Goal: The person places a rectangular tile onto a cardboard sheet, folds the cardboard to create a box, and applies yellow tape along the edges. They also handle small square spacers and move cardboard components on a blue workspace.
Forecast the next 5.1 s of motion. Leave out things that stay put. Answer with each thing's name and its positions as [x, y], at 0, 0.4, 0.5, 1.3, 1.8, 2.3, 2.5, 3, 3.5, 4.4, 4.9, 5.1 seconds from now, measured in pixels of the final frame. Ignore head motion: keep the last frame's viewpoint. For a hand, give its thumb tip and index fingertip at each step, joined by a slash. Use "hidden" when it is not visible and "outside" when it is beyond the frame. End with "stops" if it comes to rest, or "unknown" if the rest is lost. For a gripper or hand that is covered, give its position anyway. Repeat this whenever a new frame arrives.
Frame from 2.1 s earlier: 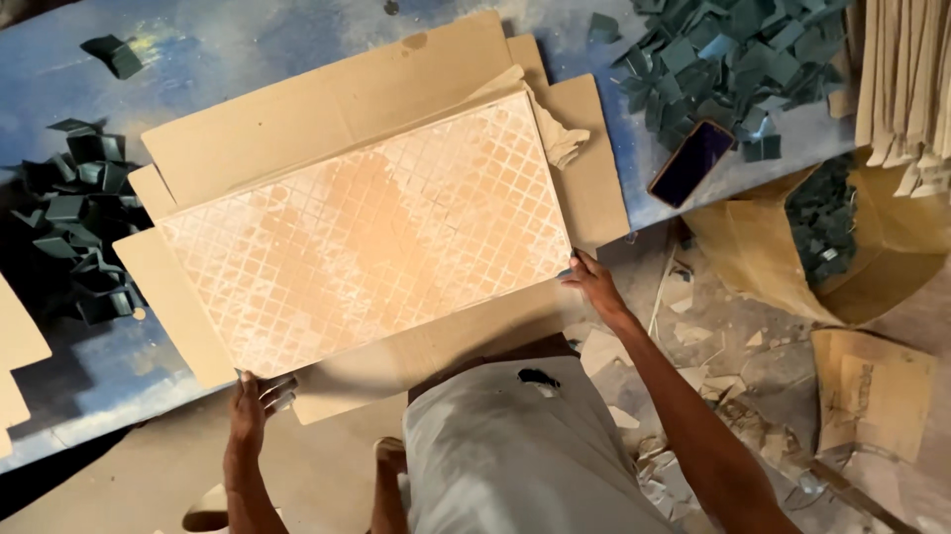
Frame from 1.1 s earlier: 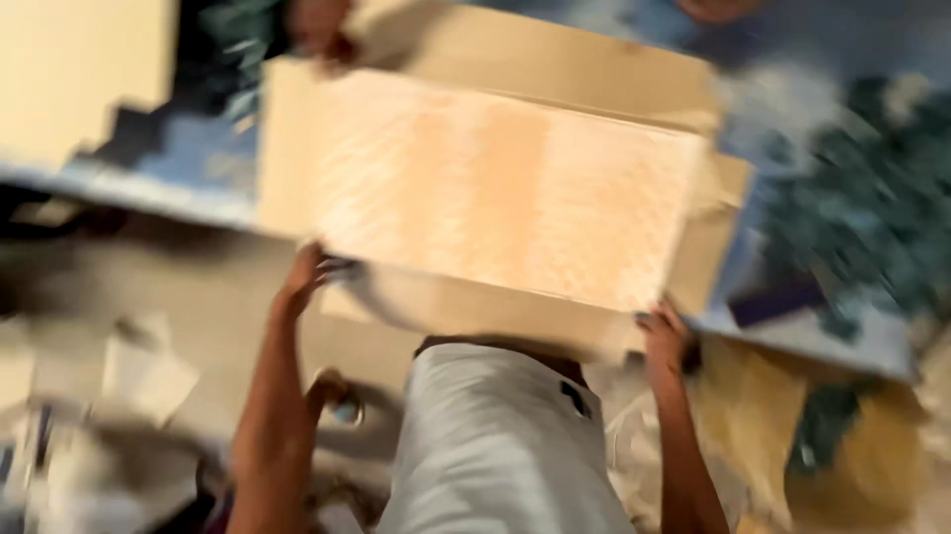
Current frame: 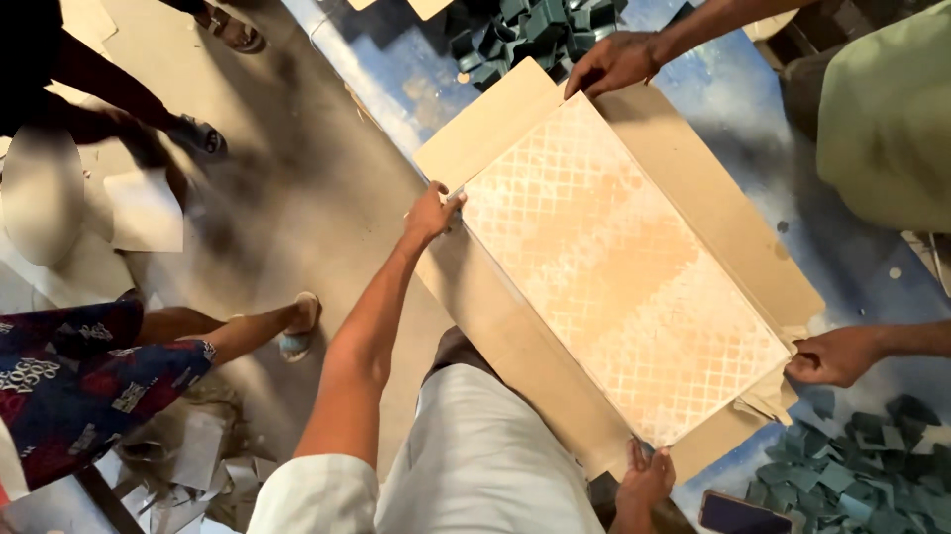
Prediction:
cardboard box blank with yellow outside: [620, 267] [620, 267] [620, 267] [611, 276] [609, 270] [609, 279] [611, 274] [608, 264] [601, 279] hidden hidden hidden
rectangular beige tile stack: [620, 271] [620, 271] [620, 271] [620, 271] [620, 271] [620, 271] [620, 271] [620, 271] [589, 273] hidden hidden hidden
left hand: [465, 196]/[448, 198] [449, 204]/[445, 202] [450, 205]/[435, 195] [444, 216]/[430, 207] [438, 226]/[446, 202] [470, 227]/[472, 203] [463, 210]/[440, 197] [456, 206]/[442, 212] [431, 176]/[419, 205] unknown
right hand: [665, 449]/[663, 444] [655, 462]/[653, 459] [659, 467]/[657, 463] [659, 469]/[656, 487] [654, 449]/[639, 451] [647, 434]/[667, 427] [648, 432]/[641, 433] [834, 318]/[777, 359] [644, 438]/[620, 428] outside outside outside

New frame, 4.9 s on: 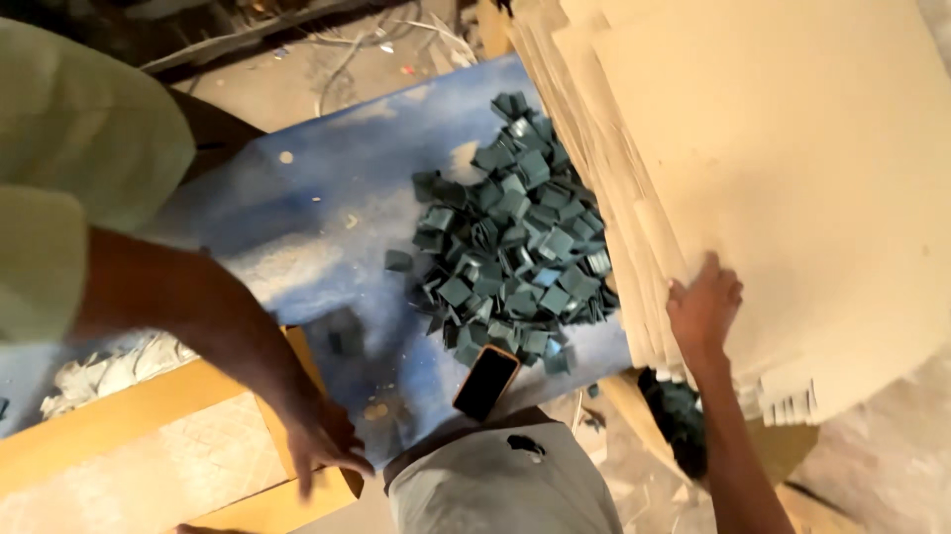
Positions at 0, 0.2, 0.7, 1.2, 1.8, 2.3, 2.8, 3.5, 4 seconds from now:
cardboard box blank with yellow outside: hidden hidden [154, 382] [25, 301] [25, 301] hidden hidden hidden hidden
cardboard box blank with yellow outside: [802, 185] [782, 188] [792, 197] [758, 224] [594, 310] [239, 408] outside outside [161, 533]
rectangular beige tile stack: hidden hidden [153, 380] [6, 302] [6, 302] hidden hidden hidden hidden
right hand: [670, 286]/[712, 255] [680, 289]/[720, 262] [687, 278]/[738, 243] [636, 313]/[669, 272] [503, 418]/[520, 370] [401, 427]/[393, 392] [301, 519]/[275, 492] outside/[285, 515] outside/[268, 510]

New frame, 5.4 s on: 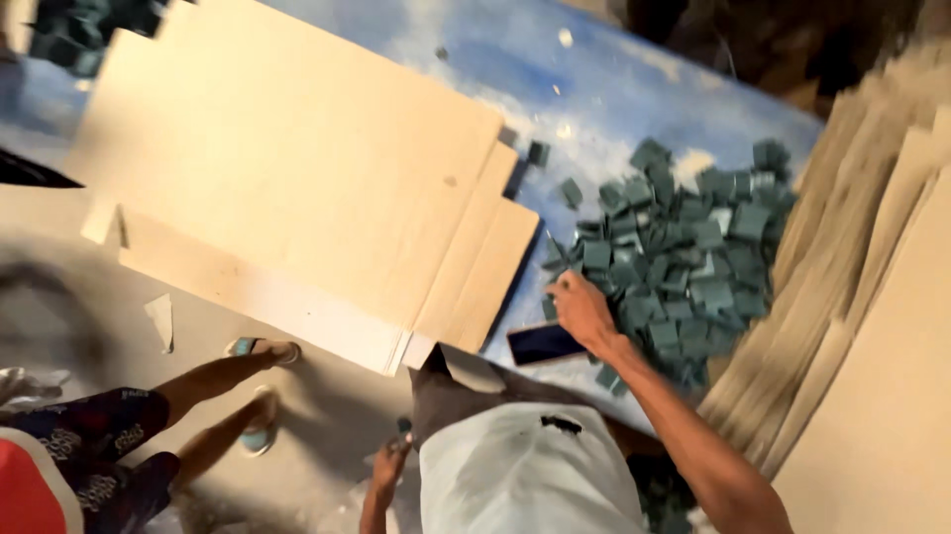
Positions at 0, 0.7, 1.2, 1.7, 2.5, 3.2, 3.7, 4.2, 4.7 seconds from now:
dark green plastic corner protector: hidden hidden hidden hidden [522, 348] [499, 349] [445, 405] outside hidden
dark green plastic corner protector: hidden [630, 269] [683, 293] [678, 290] [541, 334] [525, 296] [469, 332] [399, 377] [379, 496]
left hand: [410, 436]/[400, 434] [425, 421]/[410, 412] [463, 390]/[454, 365] [493, 393]/[486, 367] [527, 356]/[517, 329] [504, 352]/[504, 337] [452, 420]/[448, 408] outside [505, 498]/[513, 496]
right hand: [559, 300]/[551, 292] [612, 263]/[620, 261] [690, 277]/[692, 275] [687, 271]/[689, 275] [548, 333]/[547, 334] [515, 283]/[525, 278] [469, 342]/[463, 339] [401, 381]/[403, 377] [380, 503]/[383, 491]

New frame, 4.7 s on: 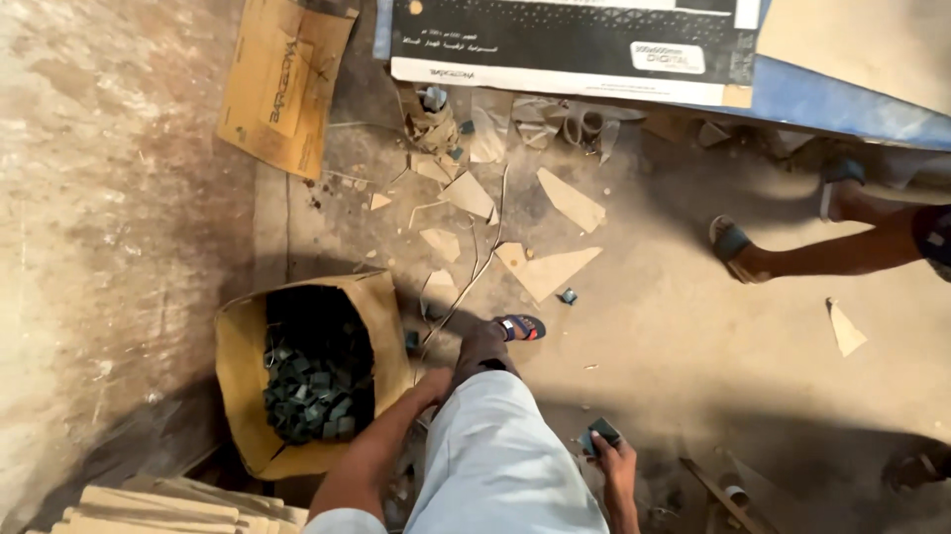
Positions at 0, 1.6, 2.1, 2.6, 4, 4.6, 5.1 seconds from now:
dark green plastic corner protector: hidden [585, 405] [491, 327] [520, 334] [540, 444] [543, 452] [569, 451]
dark green plastic corner protector: [599, 436] hidden [542, 477] [501, 476] outside outside outside
left hand: [459, 391]/[450, 386] [576, 399]/[584, 395] [501, 337]/[510, 331] [520, 345]/[524, 348] [538, 445]/[544, 443] [539, 453]/[545, 446] [567, 455]/[576, 448]

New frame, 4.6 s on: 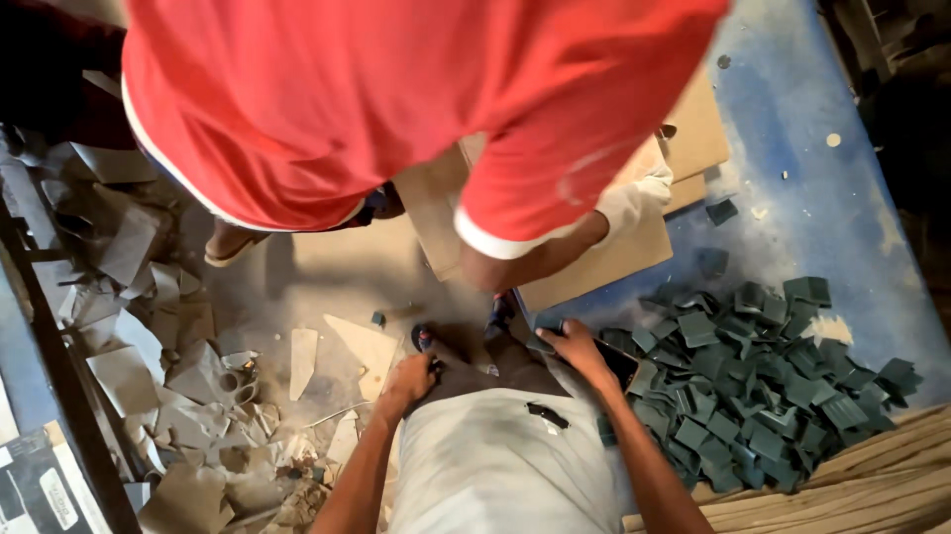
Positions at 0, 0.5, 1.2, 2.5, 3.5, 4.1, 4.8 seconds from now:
dark green plastic corner protector: [434, 365] [419, 346] [359, 322] outside outside outside outside
dark green plastic corner protector: [548, 326] [536, 335] [554, 291] [480, 296] [468, 281] [475, 290] [500, 289]
left hand: [435, 371]/[430, 363] [421, 349]/[415, 338] [365, 325]/[367, 312] outside outside outside outside
right hand: [540, 332]/[550, 334] [535, 334]/[536, 345] [558, 288]/[548, 289] [488, 303]/[486, 302] [467, 278]/[483, 281] [474, 289]/[489, 293] [501, 288]/[504, 292]

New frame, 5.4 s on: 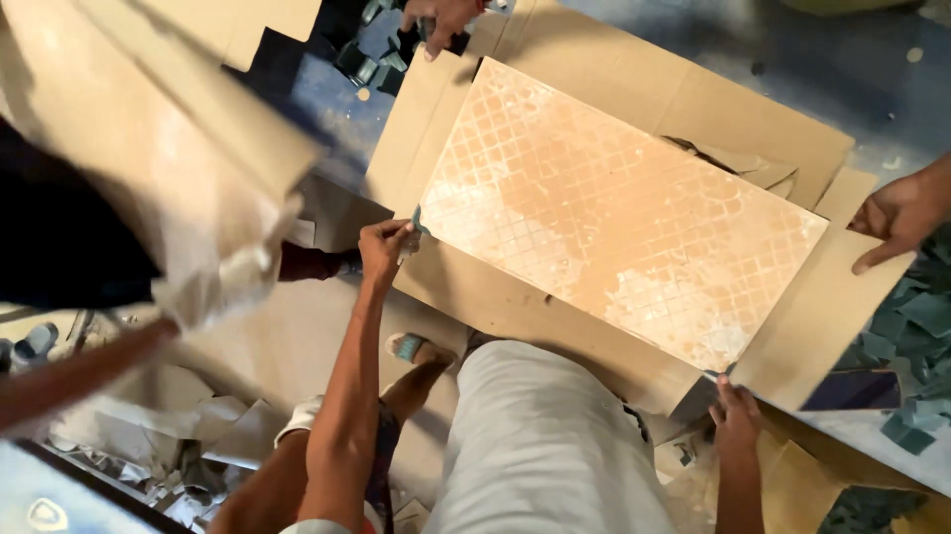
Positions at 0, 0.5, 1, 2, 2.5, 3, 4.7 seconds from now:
cardboard box blank with yellow outside: [624, 211] [611, 203] [592, 203] [614, 184] [617, 212] [580, 216] [889, 137]
rectangular beige tile stack: [617, 215] [617, 215] [617, 215] [617, 215] [608, 212] [583, 216] [893, 134]
left hand: [409, 222]/[411, 222] [405, 225]/[406, 211] [450, 239]/[437, 210] [457, 193]/[434, 202] [448, 182]/[434, 199] [510, 282]/[535, 261] unknown
right hand: [724, 379]/[730, 377] [726, 364]/[726, 367] [699, 342]/[723, 325] [758, 306]/[751, 306] [789, 212]/[780, 239] [739, 350]/[702, 339] outside

